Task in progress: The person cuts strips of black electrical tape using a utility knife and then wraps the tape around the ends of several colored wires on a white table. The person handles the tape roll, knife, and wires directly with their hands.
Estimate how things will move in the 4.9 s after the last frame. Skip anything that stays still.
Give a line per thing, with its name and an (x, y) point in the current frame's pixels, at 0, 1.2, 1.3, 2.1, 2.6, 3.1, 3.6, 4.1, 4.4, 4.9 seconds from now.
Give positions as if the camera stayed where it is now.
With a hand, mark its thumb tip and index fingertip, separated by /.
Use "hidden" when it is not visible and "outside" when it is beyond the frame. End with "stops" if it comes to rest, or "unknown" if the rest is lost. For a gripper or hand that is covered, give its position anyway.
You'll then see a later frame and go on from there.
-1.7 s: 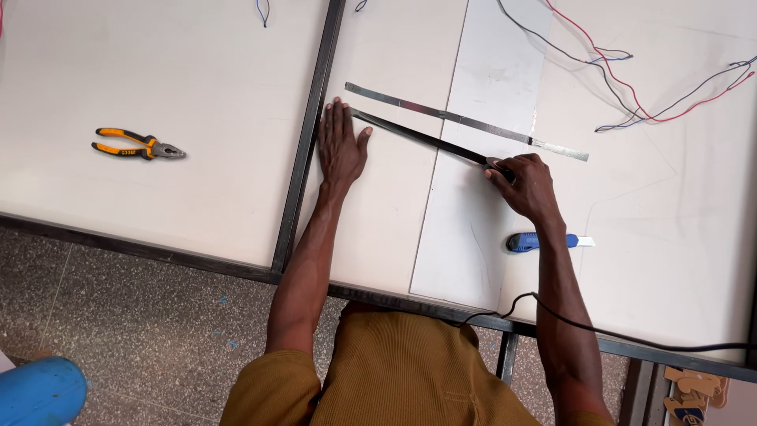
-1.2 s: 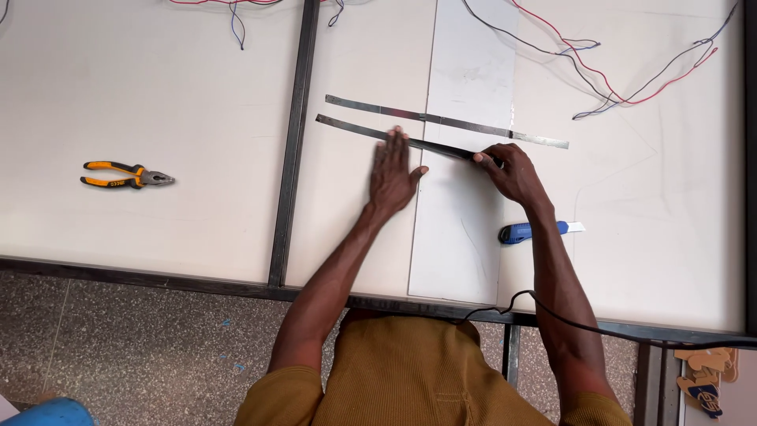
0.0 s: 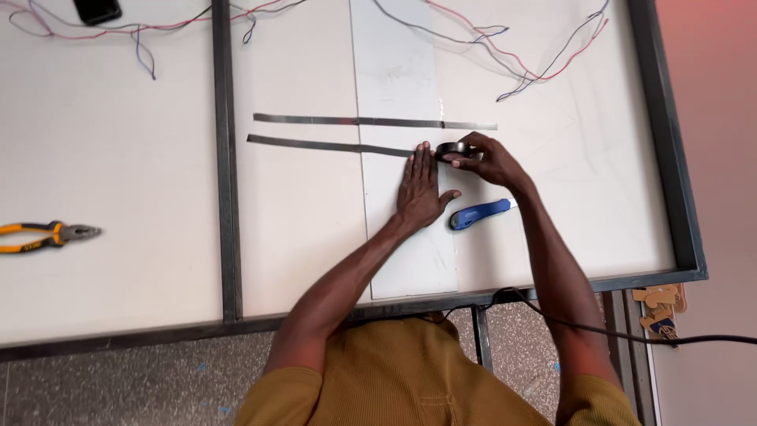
roll of black electrical tape: (455, 151) (481, 151) (484, 151) (509, 160) (501, 179) stops
blue utility knife: (481, 213) (481, 213) (481, 213) (481, 213) (481, 213) (507, 212) (338, 180) (309, 166) (306, 180) (369, 172)
left hand: (462, 191)/(434, 151) (487, 193)/(464, 150) (486, 193)/(463, 151) (511, 202)/(495, 162) (499, 200)/(499, 167) (446, 237)/(452, 211) (291, 210)/(281, 184) stops
right hand: (453, 164)/(457, 152) (474, 158)/(469, 147) (472, 155)/(472, 146) (518, 162)/(512, 142) (506, 200)/(518, 180) (479, 224)/(491, 218) (337, 200)/(346, 171) (306, 183)/(311, 155) (308, 205)/(309, 173) (365, 195)/(372, 166)

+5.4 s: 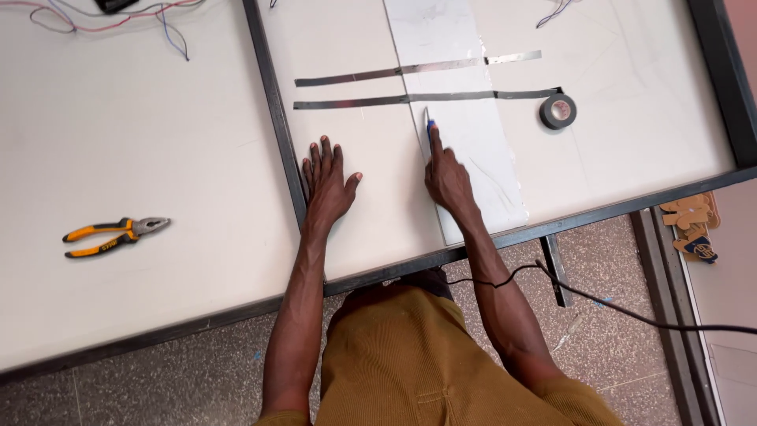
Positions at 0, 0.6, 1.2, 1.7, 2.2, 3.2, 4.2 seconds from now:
roll of black electrical tape: (557, 111) (557, 111) (557, 111) (557, 111) (566, 89) (566, 82) (597, 85)
blue utility knife: (431, 130) (499, 119) (500, 143) (582, 136) (572, 157) (572, 132) (598, 137)
left hand: (361, 173)/(339, 147) (362, 179)/(340, 153) (362, 178)/(340, 152) (530, 155)/(543, 130) (578, 88)/(572, 86) (574, 69)/(576, 77) (598, 63)/(597, 76)
right hand: (433, 160)/(433, 126) (497, 139)/(504, 108) (502, 170)/(504, 138) (568, 150)/(589, 130) (566, 172)/(583, 150) (581, 153)/(581, 133) (601, 143)/(621, 124)

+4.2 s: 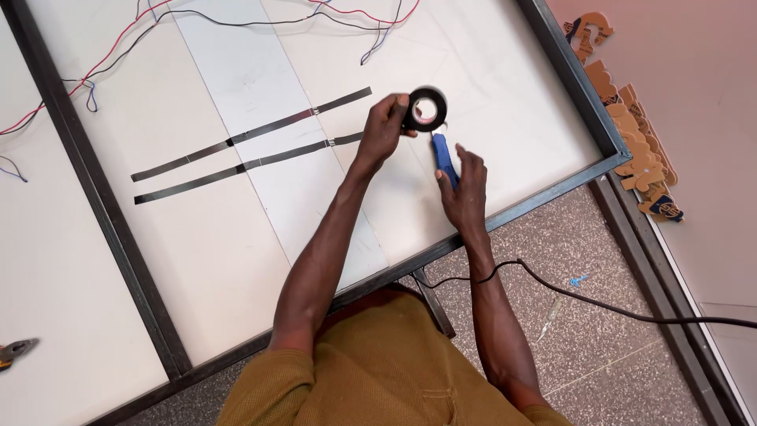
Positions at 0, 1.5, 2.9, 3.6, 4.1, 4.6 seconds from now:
roll of black electrical tape: (425, 109) (290, 245) (580, 140) (522, 104) (389, 153) (403, 216)
short piece of black tape: hidden (349, 283) (580, 166) (553, 119) (568, 159) (432, 203)
left hand: (406, 94)/(418, 102) (289, 255)/(268, 220) (596, 163)/(559, 119) (538, 107)/(507, 100) (405, 150)/(377, 153) (421, 217)/(390, 195)
right hand: (440, 169)/(457, 144) (391, 303)/(384, 301) (569, 165)/(552, 165) (562, 126)/(560, 137) (550, 146)/(544, 162) (427, 207)/(406, 191)

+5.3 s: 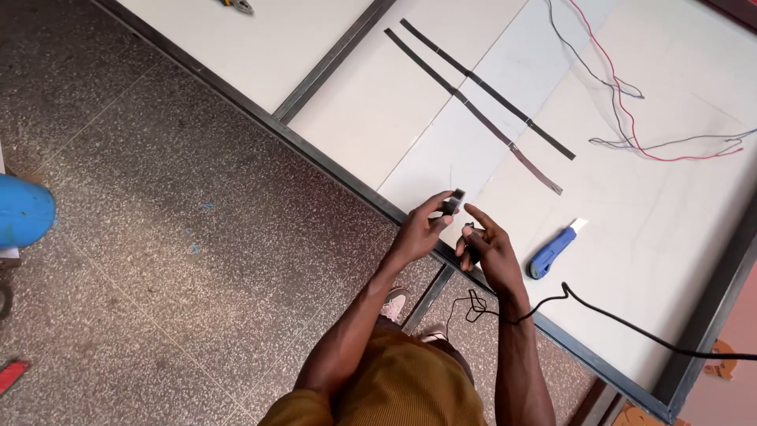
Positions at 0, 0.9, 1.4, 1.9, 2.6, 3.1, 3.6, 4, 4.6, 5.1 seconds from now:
roll of black electrical tape: (452, 202) (371, 229) (263, 115) outside hidden hidden hidden hidden hidden hidden
short piece of black tape: (471, 243) (346, 300) (288, 190) (311, 162) (393, 304) (561, 406) outside outside outside (693, 182)
left hand: (450, 218)/(453, 192) (372, 244)/(391, 219) (265, 132)/(273, 106) (323, 99)/(332, 90) (402, 289)/(408, 287) (557, 425)/(558, 420) outside outside (711, 194)/(719, 175) (699, 154)/(700, 148)
right hand: (464, 229)/(465, 207) (339, 286)/(337, 270) (287, 174)/(291, 166) (313, 151)/(330, 134) (391, 306)/(423, 276) (579, 406)/(554, 375) (694, 424)/(683, 421) outside outside (703, 162)/(697, 164)

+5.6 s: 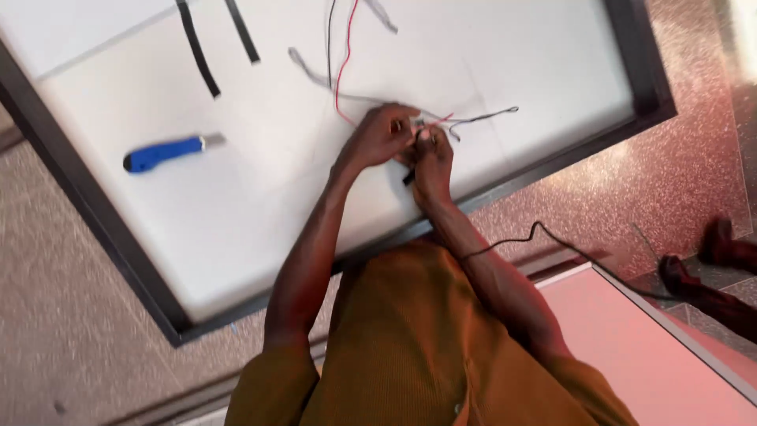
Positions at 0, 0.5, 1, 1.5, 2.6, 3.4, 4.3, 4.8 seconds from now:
short piece of black tape: (415, 156) (427, 156) (435, 132) (440, 131) (415, 128) (429, 143) (425, 132) (428, 123)
red, black and blue wires: (339, 106) (336, 100) (336, 95) (337, 93) (337, 90) (345, 89) (337, 93) (338, 94)
left hand: (410, 131)/(419, 118) (416, 124)/(423, 118) (411, 122)/(418, 122) (421, 132)/(418, 123) (407, 152)/(409, 157) (424, 122)/(415, 130) (412, 155)/(415, 148) (413, 148)/(419, 147)
right hand: (425, 130)/(419, 132) (431, 129)/(425, 135) (433, 105)/(426, 117) (433, 104)/(423, 117) (422, 115)/(410, 121) (436, 135)/(438, 110) (432, 138)/(423, 126) (433, 102)/(421, 95)

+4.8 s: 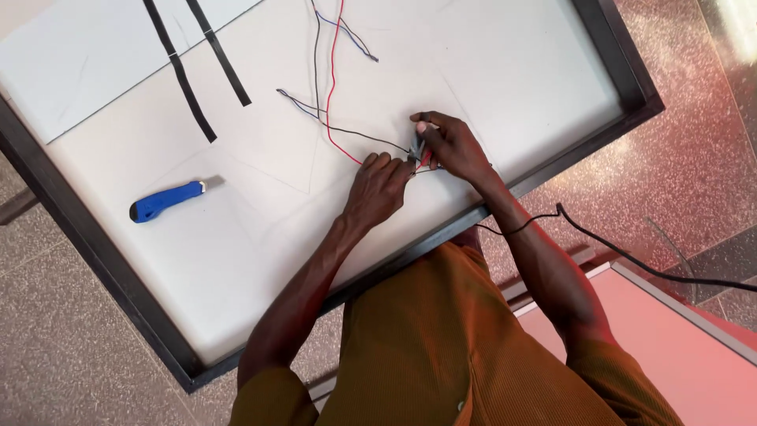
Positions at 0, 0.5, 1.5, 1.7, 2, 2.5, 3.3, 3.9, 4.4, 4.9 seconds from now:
left hand: (407, 172)/(412, 170) (408, 184)/(409, 185) (408, 163)/(413, 172) (408, 174)/(405, 173) (412, 170)/(418, 168) (420, 179)/(425, 176) (411, 157)/(418, 162) (421, 166)/(421, 166) (409, 172)/(414, 168) (415, 153)/(409, 163)
right hand: (420, 127)/(408, 121) (427, 173)/(415, 153) (433, 136)/(419, 135) (427, 151)/(418, 149) (422, 156)/(410, 149) (435, 167)/(429, 147) (436, 141)/(420, 133) (434, 148)/(421, 148) (423, 135)/(417, 114) (425, 164)/(425, 148)

